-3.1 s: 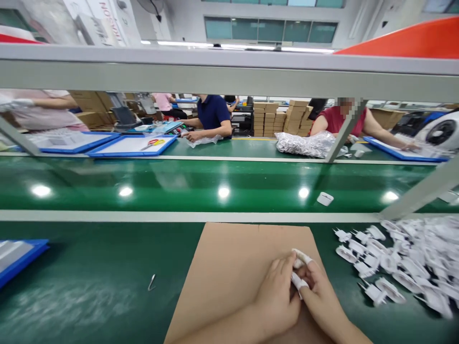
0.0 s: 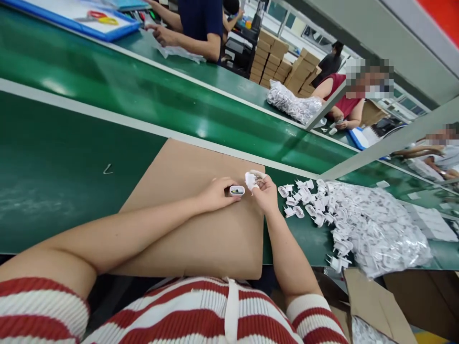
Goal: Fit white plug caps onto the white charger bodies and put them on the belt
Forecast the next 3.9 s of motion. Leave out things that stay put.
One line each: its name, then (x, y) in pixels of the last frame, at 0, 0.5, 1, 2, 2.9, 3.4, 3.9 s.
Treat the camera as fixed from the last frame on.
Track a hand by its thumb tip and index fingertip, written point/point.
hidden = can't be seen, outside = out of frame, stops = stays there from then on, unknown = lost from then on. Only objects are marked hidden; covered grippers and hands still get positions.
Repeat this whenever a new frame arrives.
white charger body: (237, 190) (237, 191) (236, 190) (237, 190) (237, 189) (228, 153) (209, 130)
white plug cap: (251, 180) (258, 186) (247, 191) (246, 188) (244, 187) (231, 150) (207, 126)
left hand: (240, 197)/(237, 191) (239, 198)/(238, 191) (241, 197)/(236, 193) (240, 197)/(235, 194) (241, 197)/(235, 195) (240, 164)/(236, 156) (230, 136)/(215, 118)
right hand: (246, 181)/(250, 173) (253, 183)/(251, 177) (239, 190)/(237, 184) (245, 192)/(232, 187) (241, 192)/(234, 185) (285, 197)/(284, 190) (258, 192)/(263, 185)

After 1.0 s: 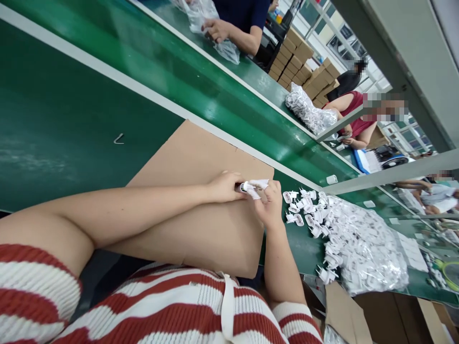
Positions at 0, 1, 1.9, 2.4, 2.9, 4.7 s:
white charger body: (243, 187) (244, 187) (242, 185) (236, 146) (219, 118) (185, 97)
white plug cap: (251, 189) (251, 186) (248, 185) (242, 144) (221, 115) (186, 90)
white charger body: (331, 180) (331, 180) (331, 180) (331, 180) (331, 180) (275, 203)
left hand: (249, 196)/(245, 190) (248, 196)/(243, 192) (249, 196)/(243, 193) (253, 162)/(250, 153) (247, 132)/(236, 110) (249, 192)/(252, 176)
right hand: (251, 189)/(249, 183) (255, 192)/(244, 184) (251, 191)/(244, 182) (289, 204)/(289, 196) (265, 194)/(271, 188) (264, 195)/(262, 189)

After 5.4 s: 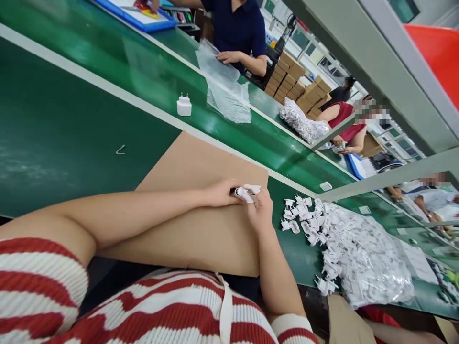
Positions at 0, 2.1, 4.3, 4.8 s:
white charger body: (239, 192) hidden hidden (206, 118)
white plug cap: (246, 194) (216, 185) hidden (207, 111)
right hand: (248, 193)/(244, 186) (245, 196)/(242, 193) (276, 199)/(279, 197) (242, 202)/(248, 203)

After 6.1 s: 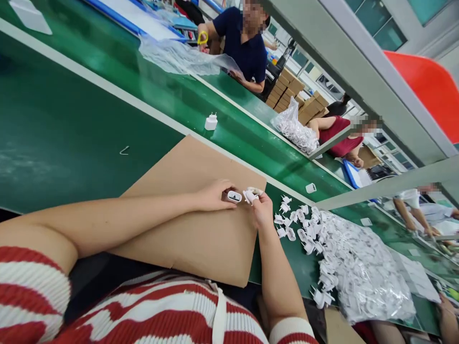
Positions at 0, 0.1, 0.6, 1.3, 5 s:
white charger body: (234, 196) (233, 196) (227, 196) (228, 196) (197, 116)
white plug cap: (250, 196) (252, 200) (243, 199) (244, 196) (198, 110)
right hand: (248, 193)/(250, 190) (248, 193)/(250, 189) (242, 201)/(236, 194) (244, 201)/(234, 194) (243, 195)/(246, 197)

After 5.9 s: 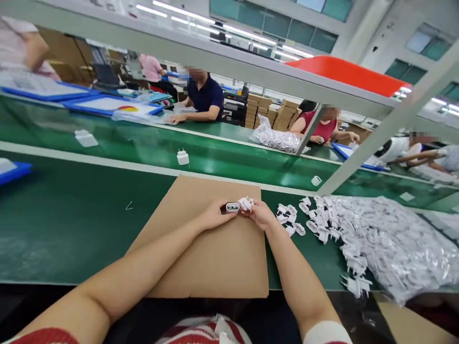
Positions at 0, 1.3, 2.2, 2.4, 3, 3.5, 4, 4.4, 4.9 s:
white charger body: (232, 206) (241, 215) (250, 201) (251, 199) (221, 164) (212, 160) (173, 153) stops
white plug cap: (245, 204) (247, 213) (253, 199) (254, 197) (222, 160) (213, 156) (171, 147) stops
white plug cap: hidden hidden hidden hidden (271, 199) (265, 196) (246, 203) (243, 201) (248, 198)
left hand: (237, 212)/(237, 206) (232, 220)/(229, 220) unknown
right hand: (239, 200)/(240, 204) (227, 219)/(226, 211) (262, 204)/(276, 197) (277, 209)/(281, 203) (275, 202)/(270, 196) (264, 194)/(266, 189) (246, 207)/(246, 198) (244, 203)/(245, 196) (246, 198)/(250, 194)

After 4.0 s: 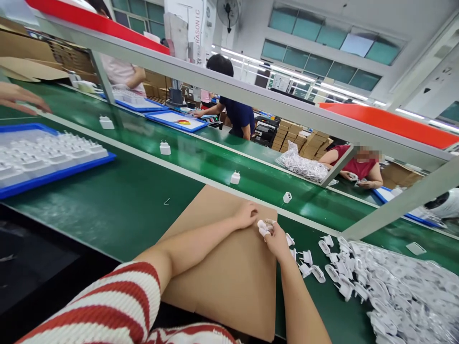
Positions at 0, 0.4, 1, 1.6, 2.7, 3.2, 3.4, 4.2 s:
white charger body: (287, 198) (287, 198) (287, 198) (287, 198) (256, 221) (250, 224) stops
white plug cap: (263, 227) (260, 224) (267, 223) (269, 220) (270, 220) (258, 226) stops
left hand: (257, 213)/(260, 211) (257, 224)/(262, 224) (259, 220)/(266, 213) (258, 217)/(261, 216) (256, 227)/(256, 222) (256, 234)/(252, 229) stops
right hand: (263, 232)/(263, 222) (262, 227)/(263, 220) (265, 222)/(269, 219) (267, 224)/(270, 219) (267, 223)/(271, 213) (262, 229)/(257, 229) (260, 228)/(254, 221) (260, 230)/(253, 225)

